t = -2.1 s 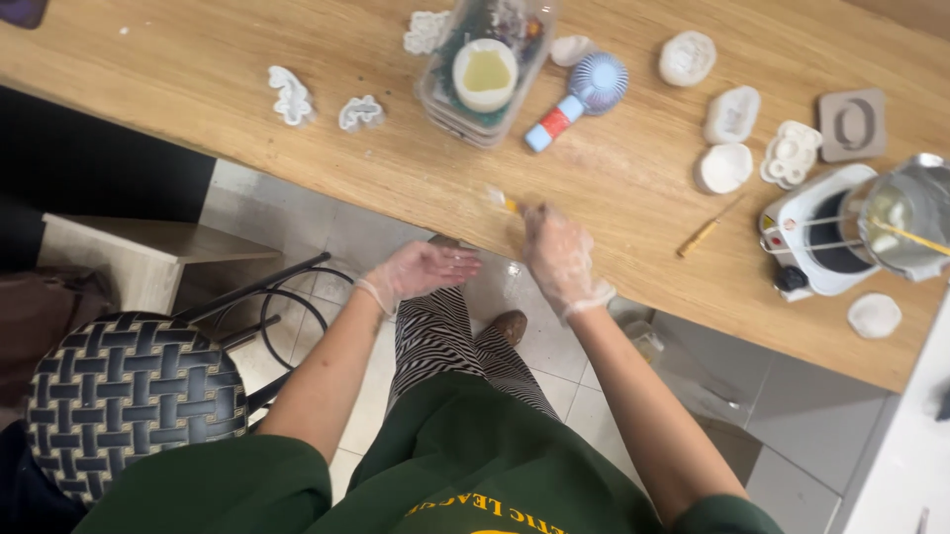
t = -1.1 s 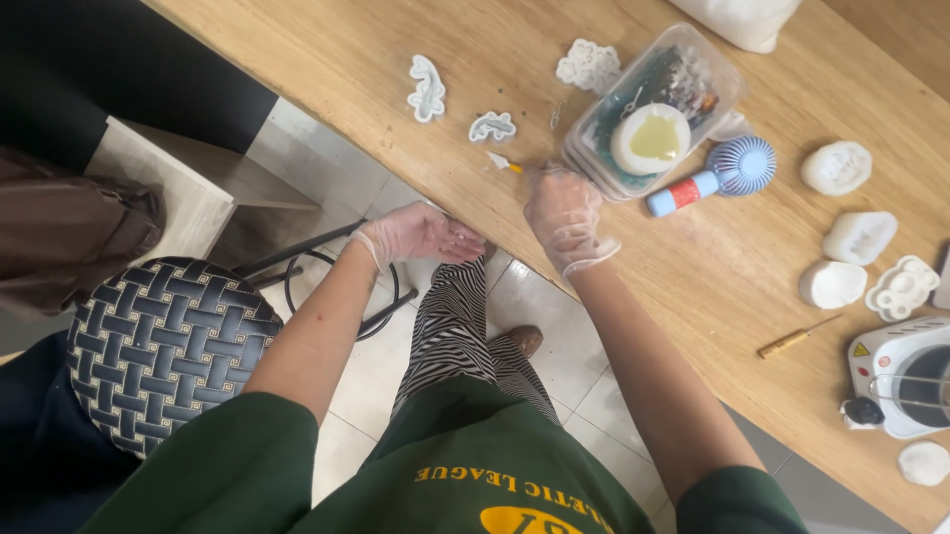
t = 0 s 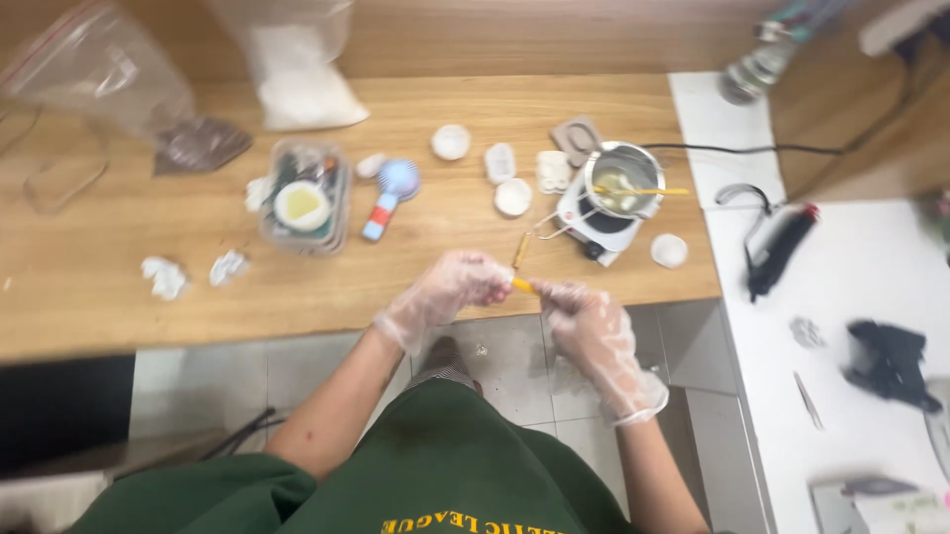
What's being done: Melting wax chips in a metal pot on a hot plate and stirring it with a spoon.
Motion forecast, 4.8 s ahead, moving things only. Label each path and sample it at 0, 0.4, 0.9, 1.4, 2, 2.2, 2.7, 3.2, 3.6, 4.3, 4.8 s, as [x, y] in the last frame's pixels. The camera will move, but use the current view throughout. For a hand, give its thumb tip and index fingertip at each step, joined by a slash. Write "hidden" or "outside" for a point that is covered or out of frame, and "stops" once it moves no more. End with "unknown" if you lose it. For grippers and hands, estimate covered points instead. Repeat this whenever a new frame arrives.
yellow sculpting tool with white tips: [537, 291] [701, 205] [691, 170] [708, 133] [701, 179] [703, 171] [689, 164] [630, 181] [444, 224] [449, 208] [449, 208]
left hand: [502, 273]/[506, 275] [607, 160]/[604, 178] [660, 120]/[620, 178] [682, 101]/[642, 162] [625, 98]/[623, 149] [603, 102]/[609, 142] [596, 116]/[605, 146] [591, 179]/[607, 199] [439, 232]/[436, 246] [488, 308]/[486, 290] [487, 309]/[486, 303]
right hand: [541, 299]/[533, 288] [689, 226]/[683, 213] [682, 182]/[662, 177] [689, 162]/[665, 152] [675, 200]/[664, 191] [666, 197]/[660, 184] [658, 201]/[643, 172] [604, 223]/[606, 186] [658, 193]/[681, 185] [650, 194]/[644, 191] [659, 199]/[653, 196]

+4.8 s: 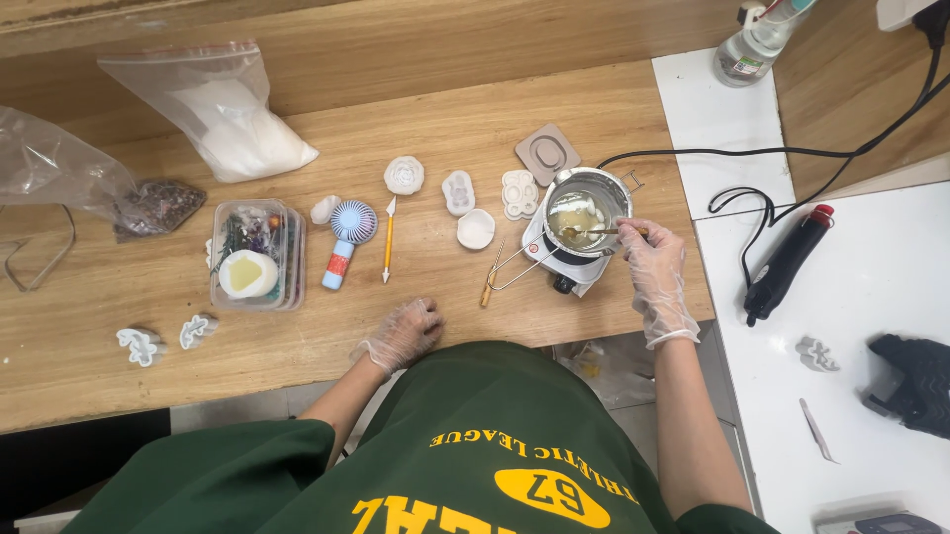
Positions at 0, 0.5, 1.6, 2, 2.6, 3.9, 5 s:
long gold stirring spoon: [603, 231] [602, 232] [592, 220] [595, 222] [603, 208] [584, 208] [588, 197]
left hand: [438, 331]/[438, 324] [487, 252]/[477, 233] [499, 262]/[511, 226] stops
right hand: [622, 227]/[618, 222] [618, 221]/[609, 223] [604, 218]/[592, 219] [612, 214]/[602, 216] [625, 208]/[614, 211] [591, 213]/[585, 211] [598, 204]/[592, 202]

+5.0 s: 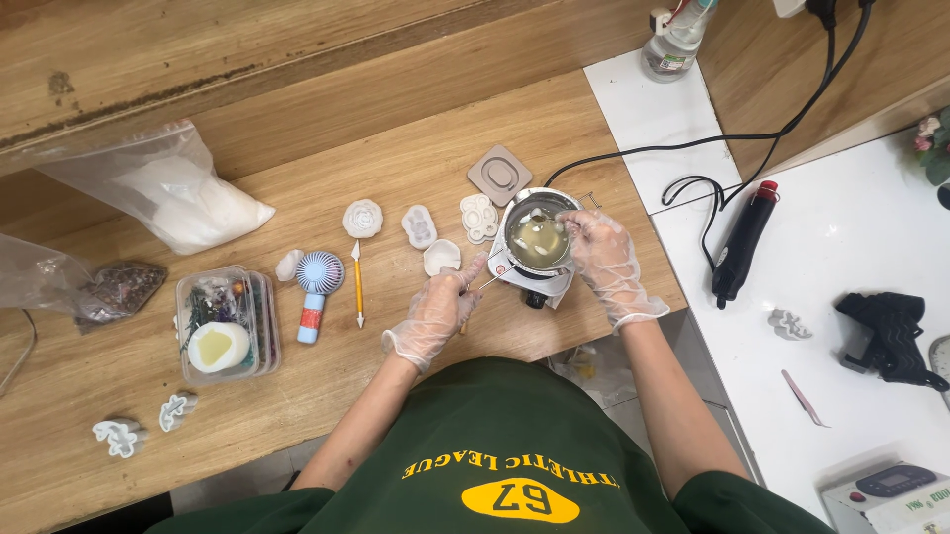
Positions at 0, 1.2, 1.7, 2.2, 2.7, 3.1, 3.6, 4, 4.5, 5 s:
long gold stirring spoon: [557, 220] [583, 228] [588, 227] [587, 222] [582, 223] [586, 227] [585, 226] [588, 229] [585, 223] [566, 221]
right hand: [567, 223]/[561, 221] [624, 236]/[606, 223] [616, 238]/[618, 231] [622, 219]/[611, 220] [618, 236]/[610, 229] [621, 237]/[616, 231] [613, 230]/[602, 229] [614, 236]/[600, 229] [623, 229]/[606, 223] [589, 224]/[579, 214]

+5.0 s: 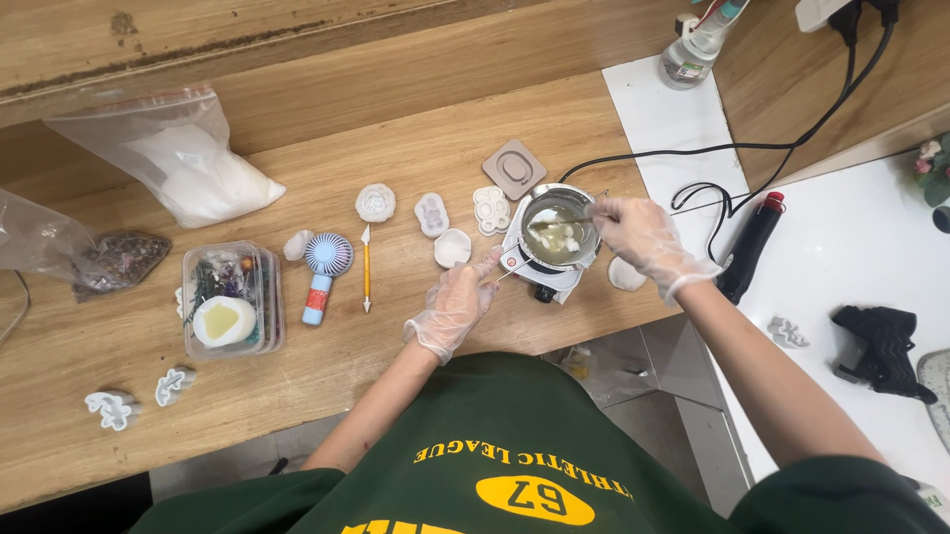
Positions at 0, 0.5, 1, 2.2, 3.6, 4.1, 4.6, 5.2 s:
right hand: [600, 224]/[590, 215] [633, 249]/[642, 243] [584, 262]/[589, 281] [592, 258]/[596, 271] [565, 228]/[562, 225] [615, 227]/[613, 220] [599, 264]/[595, 265] [601, 260]/[596, 265]

